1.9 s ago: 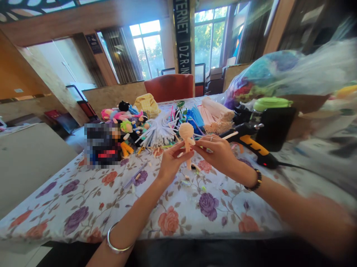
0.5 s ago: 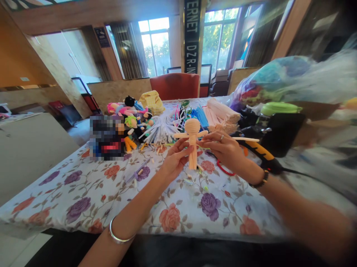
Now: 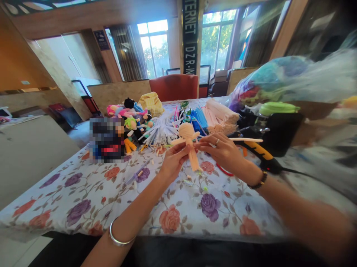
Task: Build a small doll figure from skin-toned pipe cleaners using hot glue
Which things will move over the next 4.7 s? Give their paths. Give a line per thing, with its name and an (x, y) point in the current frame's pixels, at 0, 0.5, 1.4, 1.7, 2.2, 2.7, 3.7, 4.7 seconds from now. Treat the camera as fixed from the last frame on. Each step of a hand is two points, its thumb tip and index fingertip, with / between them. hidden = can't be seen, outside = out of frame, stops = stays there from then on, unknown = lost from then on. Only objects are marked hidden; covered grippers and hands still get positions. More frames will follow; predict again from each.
left hand: (192, 146)/(191, 142) (192, 147)/(190, 143) (194, 153)/(190, 147) (193, 153)/(189, 145) (192, 148)/(188, 145) (197, 152)/(193, 143) stops
right hand: (203, 149)/(197, 148) (203, 146)/(196, 149) (195, 150)/(197, 152) (196, 148)/(197, 152) (197, 147)/(194, 149) stops

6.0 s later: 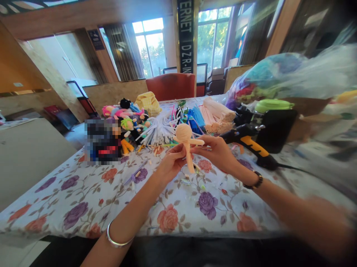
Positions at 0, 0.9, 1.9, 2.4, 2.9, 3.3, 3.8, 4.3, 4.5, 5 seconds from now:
skin-toned pipe cleaner doll: (187, 147) (191, 144) (187, 139) (188, 139) (189, 140) stops
left hand: (190, 150)/(188, 145) (196, 153)/(193, 144) (189, 147)/(185, 139) (190, 147)/(188, 140) (191, 149)/(188, 140) (192, 150)/(189, 140) (191, 147)/(187, 142) (191, 150)/(185, 142) (191, 151)/(187, 144) (193, 150)/(191, 145)
right hand: (190, 150)/(191, 149) (194, 146)/(193, 147) (199, 145)/(192, 147) (200, 144)/(193, 146) (195, 145)/(197, 147) (195, 147)/(191, 144) (194, 147)/(192, 146) (193, 150)/(190, 147) (193, 150)/(190, 147) (192, 147)/(192, 146)

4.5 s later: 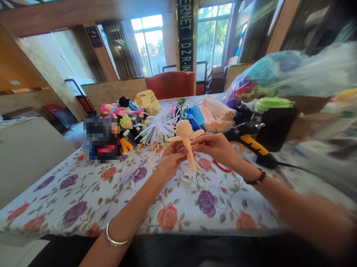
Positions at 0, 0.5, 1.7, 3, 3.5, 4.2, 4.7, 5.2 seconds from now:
right hand: (192, 149)/(190, 146) (191, 146)/(191, 145) (198, 144)/(189, 147) (194, 146)/(191, 147) (193, 144)/(194, 146) (190, 148)/(191, 148) (191, 147)/(191, 148) (193, 145)/(192, 147)

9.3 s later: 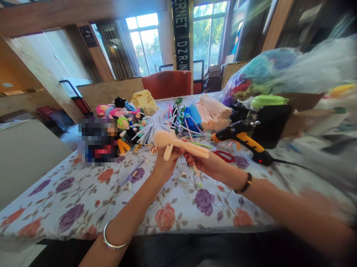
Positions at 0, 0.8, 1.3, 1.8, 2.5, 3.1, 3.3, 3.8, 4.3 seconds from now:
left hand: (188, 151)/(182, 147) (182, 143)/(176, 141) (181, 143)/(172, 143) (182, 141)/(181, 137) (183, 143)/(182, 137) (184, 144)/(180, 137) (185, 147)/(181, 137) (186, 147)/(182, 136) (182, 143)/(176, 134)
right hand: (185, 151)/(182, 147) (181, 151)/(180, 155) (185, 152)/(185, 157) (190, 146)/(190, 150) (188, 146)/(188, 149) (189, 146)/(190, 146) (189, 145)/(191, 146) (191, 143)/(192, 143) (191, 139)/(198, 119)

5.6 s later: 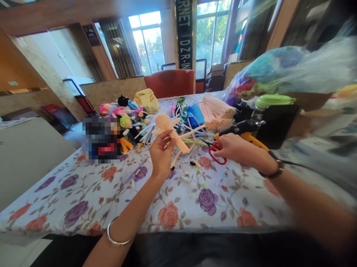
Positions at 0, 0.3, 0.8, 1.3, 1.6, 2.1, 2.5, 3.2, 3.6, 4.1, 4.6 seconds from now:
red-handled scissors: (213, 149) (204, 147) (198, 153) (196, 152) stops
right hand: (215, 152)/(222, 152) (201, 150)/(208, 151) (189, 154)/(199, 159) (186, 153)/(198, 161) (186, 151)/(197, 161) (186, 150)/(197, 162) (187, 148)/(197, 162) (183, 155)/(195, 164) (182, 156)/(194, 164) (185, 151)/(196, 168) (186, 148)/(198, 169)

